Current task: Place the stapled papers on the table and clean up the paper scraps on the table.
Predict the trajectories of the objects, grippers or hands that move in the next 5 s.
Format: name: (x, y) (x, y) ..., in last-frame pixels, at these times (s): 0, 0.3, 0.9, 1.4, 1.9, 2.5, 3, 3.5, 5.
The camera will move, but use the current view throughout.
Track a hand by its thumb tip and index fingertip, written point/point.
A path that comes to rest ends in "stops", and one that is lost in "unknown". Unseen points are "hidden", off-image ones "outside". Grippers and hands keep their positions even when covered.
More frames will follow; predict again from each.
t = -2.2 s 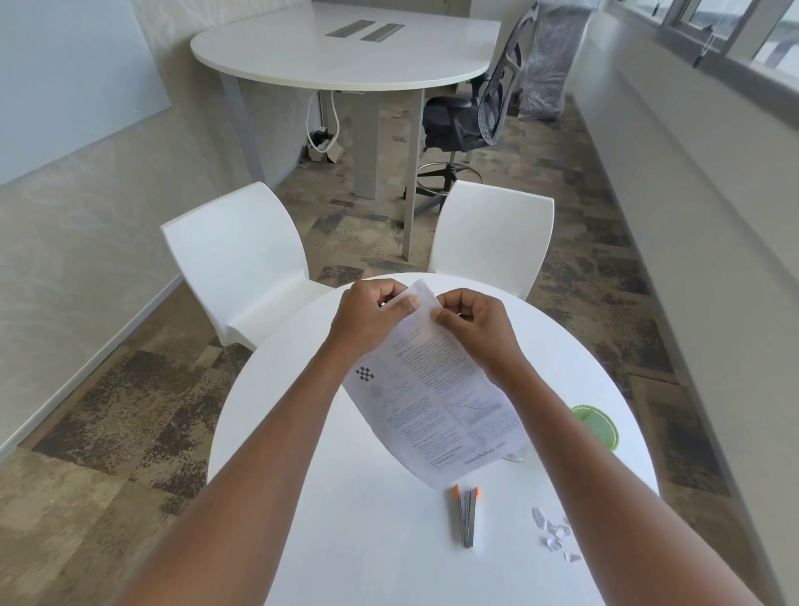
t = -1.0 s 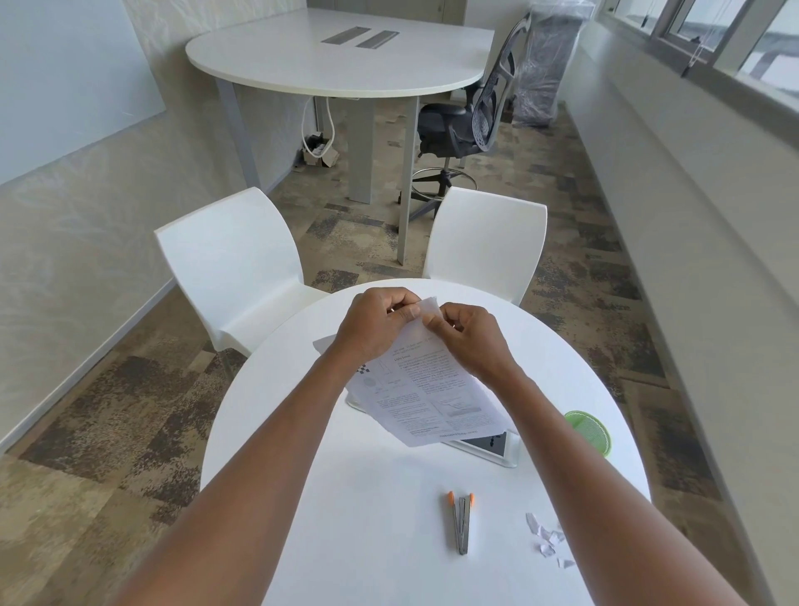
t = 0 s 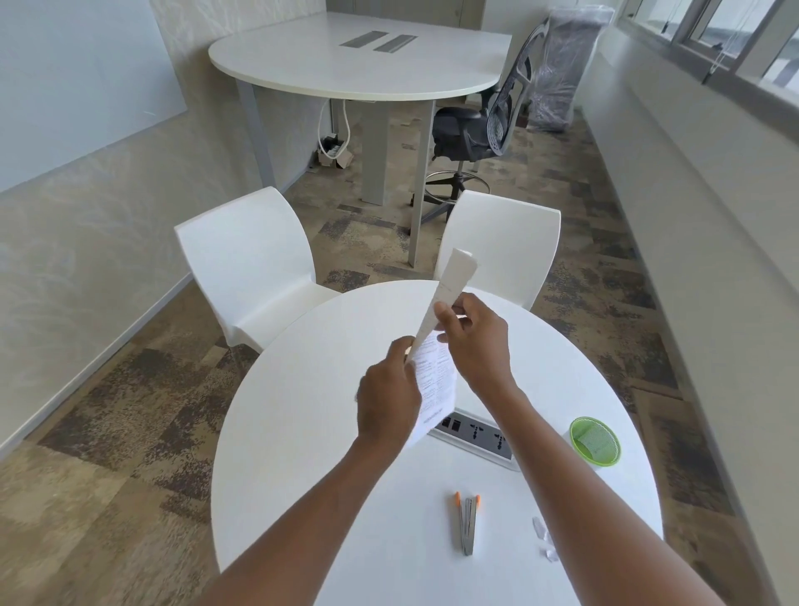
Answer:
stapled printed papers: (433, 362) (423, 366) (374, 412) (366, 427) (363, 434) stops
left hand: (407, 360)/(407, 338) (371, 365)/(374, 356) (328, 407)/(333, 400) (325, 422)/(325, 418) (321, 430)/(318, 430) (317, 430)/(312, 421) (442, 463)/(439, 424) (509, 510)/(515, 466) (509, 520)/(508, 483)
right hand: (443, 306)/(442, 308) (463, 365)/(482, 360) (415, 430)/(417, 429) (407, 443)/(408, 443) (407, 448)/(407, 449) (409, 453)/(410, 445) (520, 478)/(510, 470) (599, 521)/(580, 496) (573, 555)/(559, 542)

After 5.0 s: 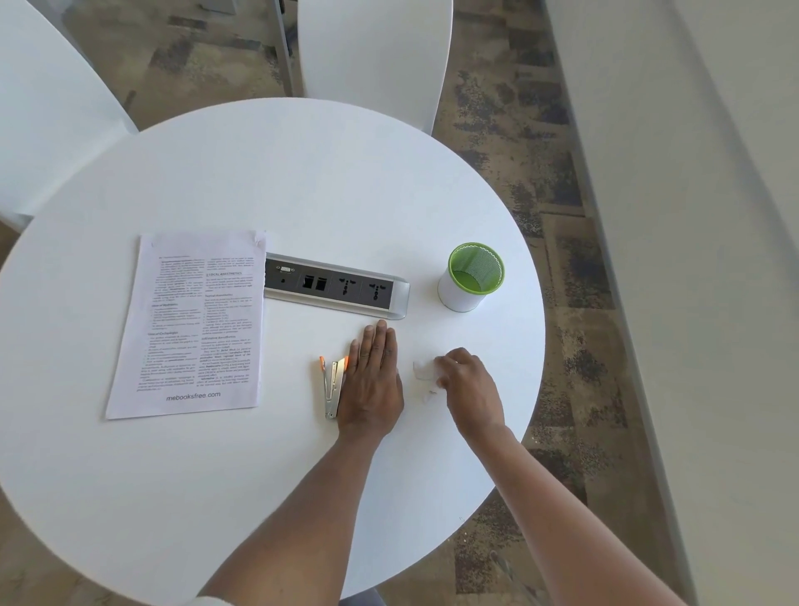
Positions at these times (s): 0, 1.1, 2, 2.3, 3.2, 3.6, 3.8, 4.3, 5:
bunch of white paper scraps: (437, 372) (478, 266) (474, 273) (474, 273) hidden hidden hidden hidden hidden
pair of small paper scraps: (431, 391) (431, 391) (431, 391) (431, 395) (475, 283) (476, 265) (473, 272) hidden hidden
right hand: (454, 388)/(441, 379) (487, 265)/(478, 265) (465, 410)/(461, 388) (433, 404)/(435, 394) (485, 290)/(476, 289) (501, 262)/(483, 252) (507, 262)/(486, 244) (429, 368)/(417, 351) (452, 364)/(442, 364)

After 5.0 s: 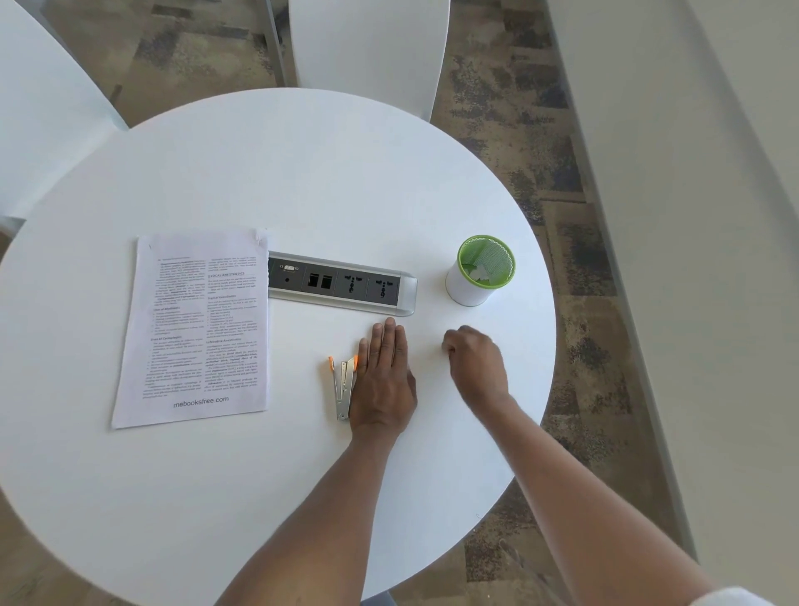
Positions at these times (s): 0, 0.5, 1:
right hand: (463, 361)/(454, 361) (494, 252)/(479, 249) (496, 256)/(476, 252)

